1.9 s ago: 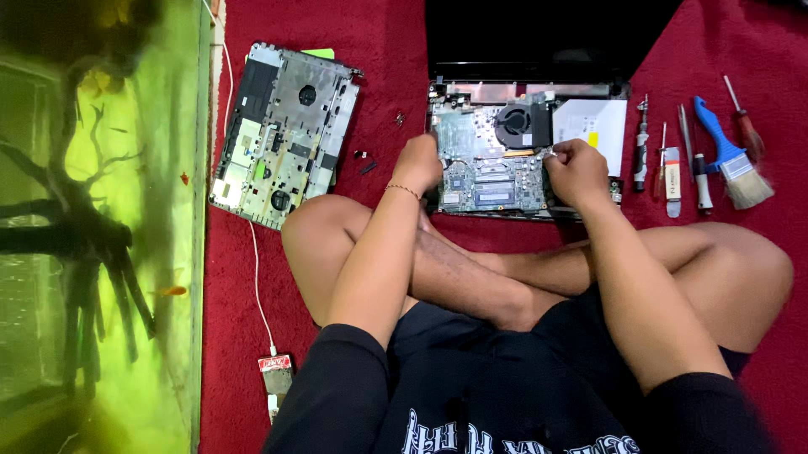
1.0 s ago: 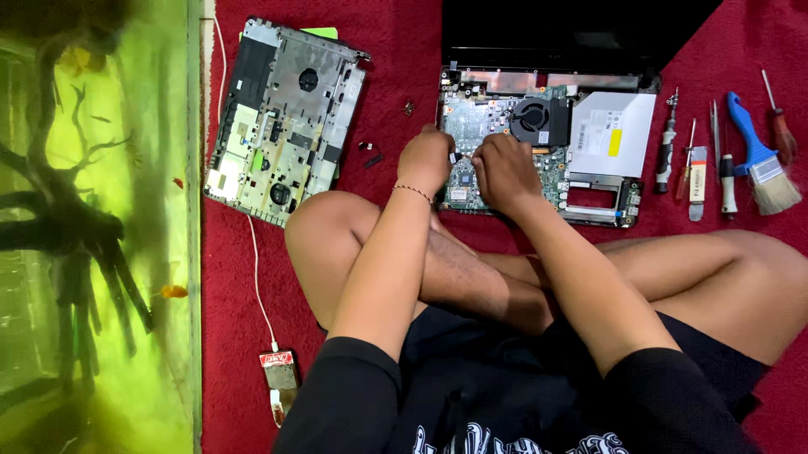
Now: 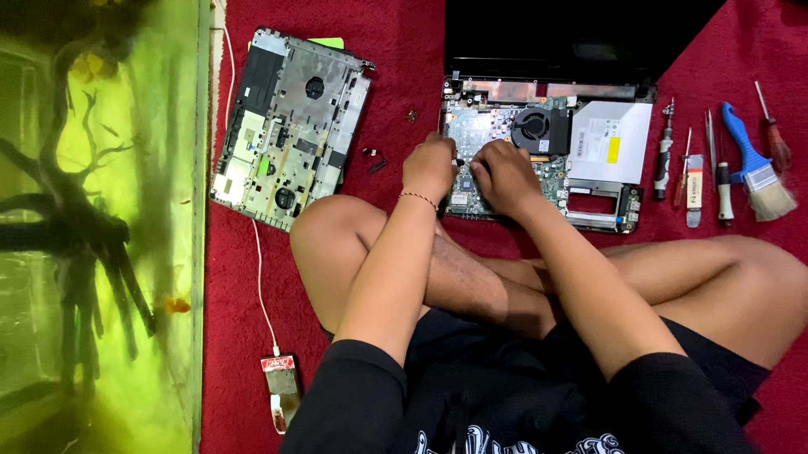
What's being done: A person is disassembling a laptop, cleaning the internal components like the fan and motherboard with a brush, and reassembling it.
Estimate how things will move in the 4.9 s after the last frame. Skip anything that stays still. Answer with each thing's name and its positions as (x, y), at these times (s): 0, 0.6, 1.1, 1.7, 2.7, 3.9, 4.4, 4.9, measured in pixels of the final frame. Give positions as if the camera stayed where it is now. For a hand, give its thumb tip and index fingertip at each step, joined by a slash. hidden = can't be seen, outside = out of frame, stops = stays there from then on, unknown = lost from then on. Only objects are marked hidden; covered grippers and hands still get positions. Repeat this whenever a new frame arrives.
blue-handled paintbrush: (754, 164) (754, 164) (754, 164) (754, 164) (746, 156) (636, 158) (496, 161) (512, 187)
small coin-cell battery: (458, 163) (498, 141) (550, 162) (519, 139) (520, 133) (454, 74) (437, 102) (445, 97)
left hand: (453, 170)/(452, 161) (489, 147)/(492, 145) (537, 161)/(546, 152) (512, 137)/(514, 123) (524, 146)/(522, 115) (468, 87)/(457, 66) (447, 106)/(440, 96) (453, 103)/(449, 88)
right hand: (473, 167)/(478, 163) (518, 144)/(520, 124) (552, 174)/(556, 153) (638, 145)/(650, 123) (718, 164)/(779, 118) (643, 137)/(664, 136) (492, 151)/(494, 151) (508, 174)/(511, 163)

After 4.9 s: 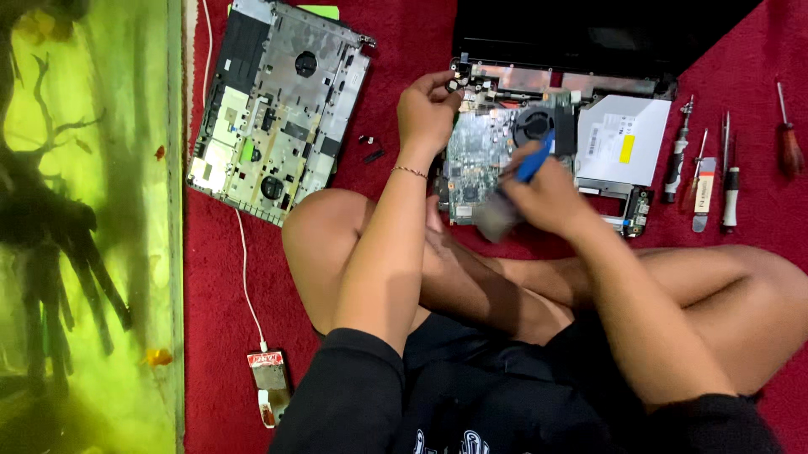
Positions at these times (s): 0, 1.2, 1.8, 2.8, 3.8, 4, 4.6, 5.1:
blue-handled paintbrush: (518, 187) (721, 176) stops
small coin-cell battery: (452, 84) (463, 142) (455, 171) (456, 169) hidden hidden hidden hidden
left hand: (460, 91)/(455, 73) (459, 136)/(470, 142) (449, 170)/(432, 133) (454, 170)/(439, 134) (476, 170)/(471, 174) (474, 172)/(471, 177) (474, 175)/(472, 176) (470, 166)/(471, 163)
right hand: (515, 172)/(518, 161) (476, 148)/(473, 134) (466, 175)/(466, 171) (467, 170)/(469, 160) (487, 182)/(487, 178) stops

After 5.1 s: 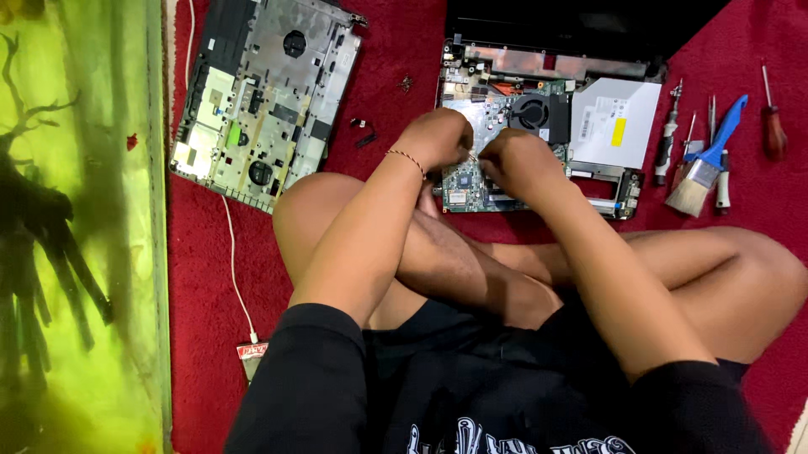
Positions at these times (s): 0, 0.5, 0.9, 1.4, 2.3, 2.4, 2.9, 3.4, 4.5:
green laptop motherboard with fan: (505, 149) (505, 149) (503, 148) (512, 143) (505, 108) stops
blue RAM stick: hidden hidden (506, 194) (510, 190) (498, 159) (498, 159) (496, 160) (498, 158) (520, 143)
left hand: (464, 148)/(465, 145) (444, 128)/(434, 124) (446, 142)/(430, 135) (459, 155)/(437, 148) (471, 153)/(462, 151) (475, 156)/(464, 152) (468, 161)/(463, 155) (467, 163)/(462, 152) (515, 142)/(520, 108)
right hand: (485, 162)/(483, 159) (480, 162)/(482, 162) (568, 152)/(582, 131) (567, 162)/(578, 151) (526, 166)/(535, 156) (524, 167)/(536, 158) (523, 168)/(535, 158) (518, 179)/(526, 153) (528, 151)/(519, 153)

